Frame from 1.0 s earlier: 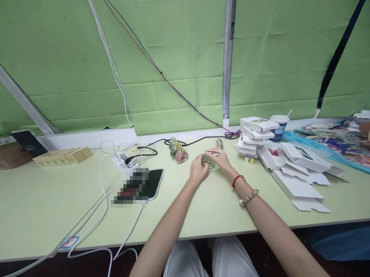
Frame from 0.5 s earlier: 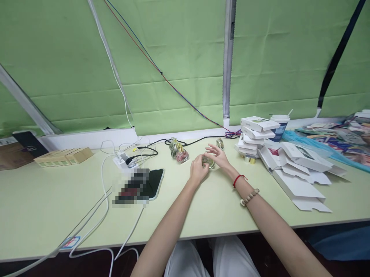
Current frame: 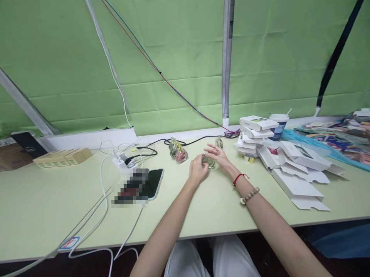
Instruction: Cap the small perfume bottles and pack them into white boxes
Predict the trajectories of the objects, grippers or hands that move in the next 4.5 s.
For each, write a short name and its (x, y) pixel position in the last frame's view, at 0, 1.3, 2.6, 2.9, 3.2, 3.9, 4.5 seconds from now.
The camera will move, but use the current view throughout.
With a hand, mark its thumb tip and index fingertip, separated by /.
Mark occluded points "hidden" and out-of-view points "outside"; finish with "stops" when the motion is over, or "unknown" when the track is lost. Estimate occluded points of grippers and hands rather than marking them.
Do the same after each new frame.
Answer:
left hand: (204, 164)/(207, 156) (205, 164)/(207, 156) (212, 156)/(212, 153) (205, 152)/(203, 148) (204, 151)/(201, 149) (202, 150)/(201, 148) (207, 155)/(206, 153)
right hand: (206, 154)/(207, 145) (205, 155)/(204, 150) (221, 148)/(219, 148) (208, 149)/(204, 152) (202, 163)/(200, 155) (201, 169)/(197, 160) (200, 168)/(197, 160)

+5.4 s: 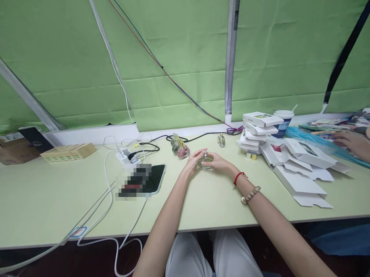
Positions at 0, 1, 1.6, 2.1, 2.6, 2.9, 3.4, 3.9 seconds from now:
left hand: (206, 152)/(207, 150) (205, 152)/(205, 151) (205, 153)/(206, 152) (205, 152)/(206, 151) (205, 152)/(206, 152) (205, 152)/(206, 151) (199, 148)/(204, 151) (195, 152)/(203, 153)
right hand: (201, 163)/(198, 156) (201, 164)/(198, 156) (201, 164)/(197, 155) (200, 165)/(199, 151) (225, 157)/(230, 151) (226, 160)/(234, 154) (225, 159)/(231, 153) (225, 159)/(230, 153)

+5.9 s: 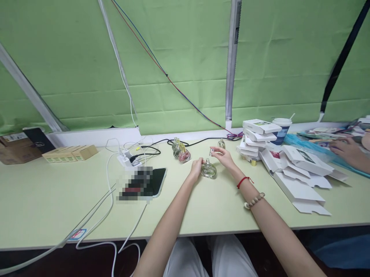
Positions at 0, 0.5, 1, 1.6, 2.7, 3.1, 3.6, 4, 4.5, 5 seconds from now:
round pale green perfume bottle: (209, 171) (208, 171) (208, 172) (208, 172) (209, 168) (188, 161) (182, 154) (183, 155) (182, 159) (182, 159)
round amber perfume bottle: (221, 145) (221, 145) (221, 145) (221, 145) (221, 145) (221, 145) (221, 145) (220, 148) (210, 161) (210, 162)
small silver bottle cap: (211, 152) (206, 158) (206, 161) (206, 162) (207, 162) hidden hidden hidden hidden hidden
left hand: (203, 159)/(205, 164) (201, 158)/(204, 164) (202, 158)/(204, 165) (201, 158)/(205, 164) (215, 169)/(208, 169) (193, 158)/(187, 158) (189, 155)/(177, 148) (187, 157)/(175, 148) (210, 167)/(205, 155) (208, 165)/(204, 161)
right hand: (211, 152)/(210, 148) (207, 157)/(205, 152) (206, 158)/(206, 158) (205, 157)/(203, 153) (211, 152)/(211, 153) (220, 153)/(221, 154) (214, 156)/(222, 149) (220, 151)/(224, 149) (214, 166)/(208, 160) (231, 161)/(231, 157)

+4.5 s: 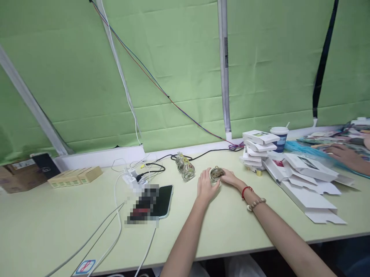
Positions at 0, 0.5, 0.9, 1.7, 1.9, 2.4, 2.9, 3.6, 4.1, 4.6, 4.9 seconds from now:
small gold spray pump: hidden hidden hidden hidden hidden (225, 171) (223, 171) (217, 168) stops
left hand: (218, 179)/(211, 168) (215, 178)/(211, 175) (209, 177)/(210, 173) (212, 180)/(212, 174) (213, 179)/(212, 172) (217, 183)/(216, 169) stops
right hand: (221, 179)/(215, 172) (237, 172)/(237, 168) (236, 172)/(237, 169) (233, 172)/(234, 168) (229, 174)/(227, 167) (226, 174)/(221, 172) (226, 173)/(221, 171) (216, 167)/(215, 166) (215, 169)/(214, 166) (216, 168)/(214, 166) (216, 170)/(215, 162)

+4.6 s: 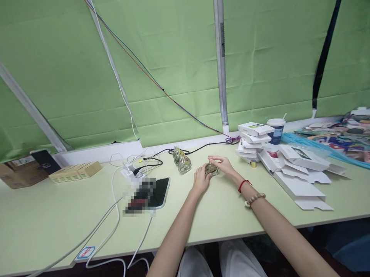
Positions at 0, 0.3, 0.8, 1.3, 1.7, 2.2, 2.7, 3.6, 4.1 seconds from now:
small gold bottle cap: (254, 164) (254, 164) (254, 164) (254, 164) (254, 164) hidden hidden (209, 164) (209, 166)
left hand: (210, 174)/(208, 164) (210, 174)/(208, 164) (210, 174)/(208, 164) (208, 173)/(207, 164) (209, 173)/(207, 164) (210, 171)/(206, 169) (209, 170)/(206, 164) (213, 169)/(213, 171) (216, 174)/(212, 168)
right hand: (209, 161)/(208, 159) (210, 163)/(209, 156) (209, 163)/(210, 156) (227, 162)/(230, 158) (233, 167)/(242, 158) (229, 169)/(230, 161) (216, 171)/(213, 171) (207, 159)/(206, 160) (210, 156)/(208, 163)

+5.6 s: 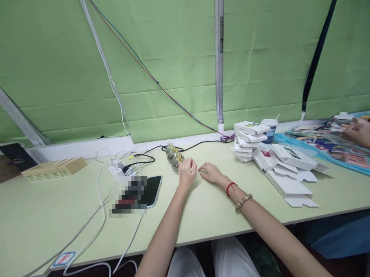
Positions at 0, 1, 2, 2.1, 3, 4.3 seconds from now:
stack of white perfume boxes: (249, 141) (247, 138) (239, 138) (239, 138) (235, 138) (221, 147)
left hand: (194, 163)/(195, 165) (203, 175)/(203, 180) (203, 175)/(203, 181) (203, 175)/(203, 181) (203, 174)/(203, 180) (199, 170)/(198, 169)
right hand: (202, 173)/(199, 172) (240, 143)/(247, 133) (238, 143)/(246, 134) (236, 143)/(244, 134) (226, 151)/(237, 140) (224, 164)/(223, 163)

